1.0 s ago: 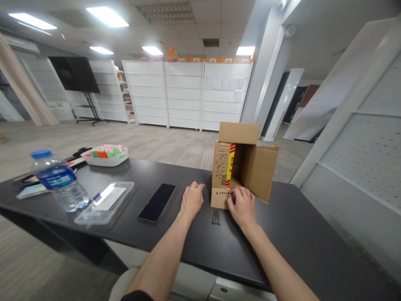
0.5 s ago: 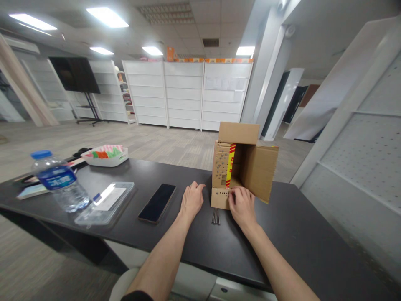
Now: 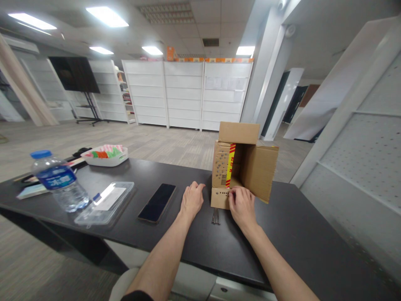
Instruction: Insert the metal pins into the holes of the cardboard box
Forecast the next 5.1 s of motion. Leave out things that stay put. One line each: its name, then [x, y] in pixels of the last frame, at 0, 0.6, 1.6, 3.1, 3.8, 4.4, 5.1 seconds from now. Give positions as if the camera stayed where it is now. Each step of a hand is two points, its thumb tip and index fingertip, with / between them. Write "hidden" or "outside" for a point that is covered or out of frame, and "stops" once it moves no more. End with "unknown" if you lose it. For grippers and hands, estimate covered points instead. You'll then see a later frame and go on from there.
metal pin: hidden [228, 193] [225, 202] [219, 216] stops
right hand: [233, 193]/[231, 194] [231, 194]/[229, 193] [230, 206]/[227, 208] [223, 220]/[222, 225] [223, 222]/[222, 227] [223, 223]/[222, 228] [235, 198]/[233, 198]

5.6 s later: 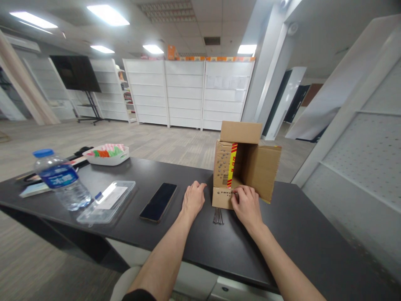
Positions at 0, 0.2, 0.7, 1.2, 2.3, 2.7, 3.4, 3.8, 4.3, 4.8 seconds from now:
metal pin: hidden hidden hidden hidden [232, 192] [230, 195] [223, 217] stops
right hand: [236, 195]/[234, 194] [236, 194]/[234, 194] [236, 193]/[234, 193] [236, 193]/[234, 194] [235, 194]/[235, 193] [235, 198]/[234, 199] [229, 224]/[227, 229] [228, 225]/[226, 230] [228, 224]/[225, 228] [232, 218]/[230, 220]

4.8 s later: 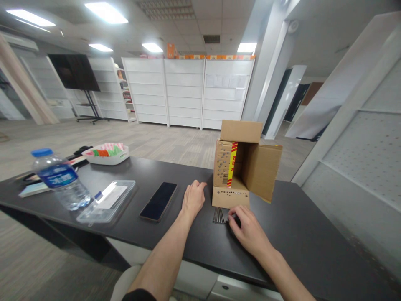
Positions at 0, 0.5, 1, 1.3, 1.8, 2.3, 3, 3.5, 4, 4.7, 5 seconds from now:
metal pin: hidden [235, 193] [235, 193] [235, 192] [233, 192] [235, 194] [224, 216] stops
right hand: [232, 217]/[230, 219] [239, 197]/[237, 195] [238, 195]/[237, 195] [237, 194]/[237, 194] [237, 192]/[237, 192] [237, 196]/[236, 195] [231, 224]/[226, 227] [230, 224]/[225, 228] [230, 224]/[226, 227] [241, 199]/[240, 196] [241, 197]/[240, 194]

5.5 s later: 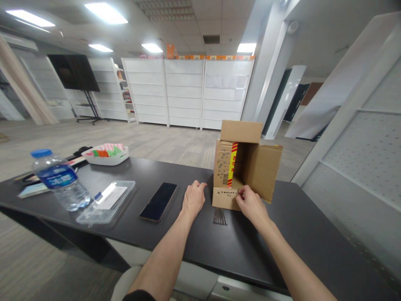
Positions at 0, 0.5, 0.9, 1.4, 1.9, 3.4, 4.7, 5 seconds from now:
smartphone: [159, 201] [159, 201] [159, 201] [159, 201] [159, 201] [173, 201] [181, 203] [180, 204]
metal pin: [238, 193] [237, 193] [237, 191] [230, 212] [226, 218] stops
left hand: [200, 190]/[206, 185] [200, 190]/[206, 185] [200, 190]/[206, 185] [200, 190]/[206, 185] [200, 189]/[205, 185] [180, 201]/[172, 188] [181, 214]/[178, 188] [183, 215]/[174, 189]
right hand: [240, 196]/[239, 194] [240, 194]/[240, 195] [241, 192]/[240, 192] [237, 217]/[231, 218] [232, 225]/[226, 227] [233, 222]/[228, 223] stops

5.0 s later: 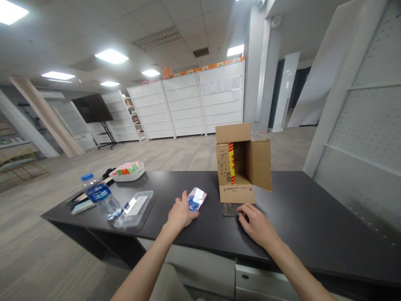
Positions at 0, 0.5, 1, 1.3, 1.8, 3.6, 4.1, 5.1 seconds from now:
smartphone: [192, 205] [194, 203] [197, 202] [198, 201] [197, 204] hidden [199, 205] [201, 200]
left hand: [196, 213]/[185, 192] [198, 210]/[187, 192] [200, 209]/[191, 192] [202, 209]/[192, 190] [197, 203]/[187, 192] unknown

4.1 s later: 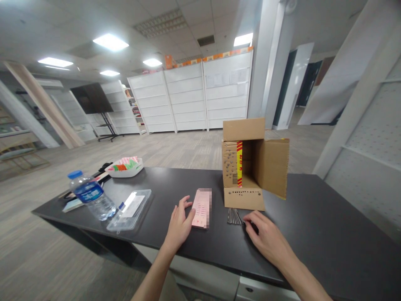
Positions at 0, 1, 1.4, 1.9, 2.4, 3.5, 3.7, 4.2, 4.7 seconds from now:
smartphone: [201, 208] [203, 203] [200, 202] [194, 201] [188, 200] stops
left hand: [192, 210]/[189, 198] [208, 207]/[199, 189] [207, 207]/[199, 189] [200, 203]/[194, 190] [217, 210]/[220, 205] [213, 193]/[215, 196] stops
right hand: [248, 222]/[244, 225] [248, 221]/[243, 225] [248, 221]/[243, 224] [248, 220]/[243, 222] [246, 220]/[241, 216] [242, 224]/[237, 212] [239, 222]/[234, 211] [233, 223]/[228, 214] [231, 223]/[227, 213]

